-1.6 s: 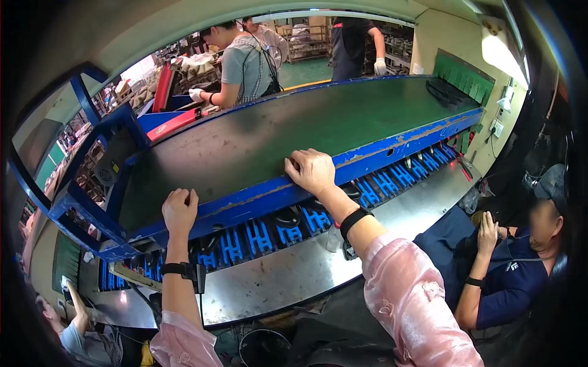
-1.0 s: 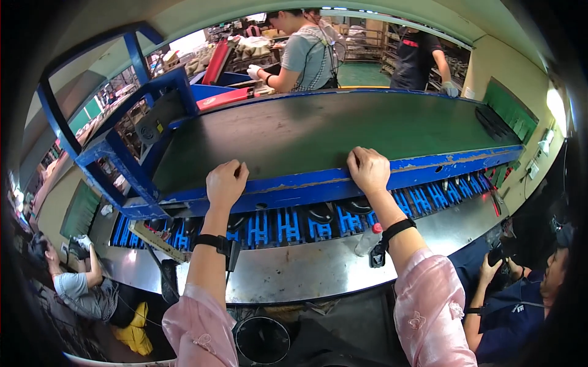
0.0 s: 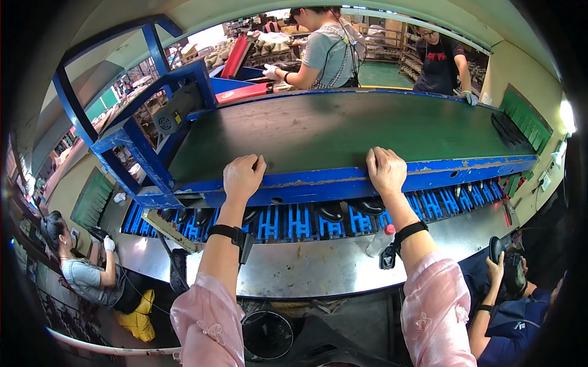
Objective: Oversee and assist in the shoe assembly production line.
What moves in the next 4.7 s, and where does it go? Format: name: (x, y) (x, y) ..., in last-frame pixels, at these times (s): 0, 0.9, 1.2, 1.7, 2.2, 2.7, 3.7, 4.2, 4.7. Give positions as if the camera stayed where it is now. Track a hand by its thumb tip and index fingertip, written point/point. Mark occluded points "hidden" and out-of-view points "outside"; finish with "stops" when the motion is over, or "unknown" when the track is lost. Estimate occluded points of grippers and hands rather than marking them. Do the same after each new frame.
right hand: (372, 150)/(376, 160) (371, 151)/(376, 162) (370, 151)/(375, 161) (374, 149)/(378, 158) (376, 148)/(379, 158) (376, 148)/(379, 158) (373, 151)/(377, 162) (372, 152)/(377, 163) (344, 265)/(342, 256)

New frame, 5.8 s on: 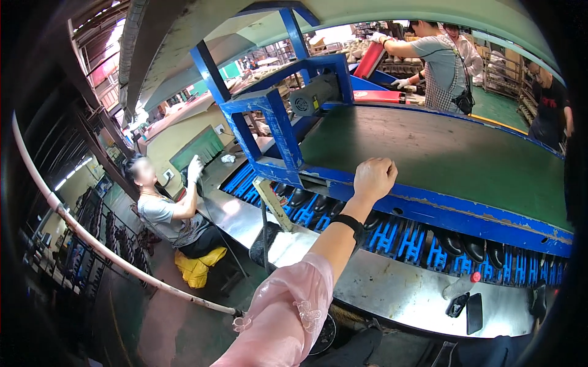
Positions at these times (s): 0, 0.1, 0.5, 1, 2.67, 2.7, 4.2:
left hand: (393, 163)/(384, 172) (391, 164)/(383, 172) (391, 167)/(385, 172) (379, 161)/(370, 170) (383, 161)/(374, 169) stops
right hand: (338, 346)/(337, 345) (337, 346)/(336, 344) (348, 354)/(346, 352) (348, 364)/(347, 361) (487, 184)/(489, 190) stops

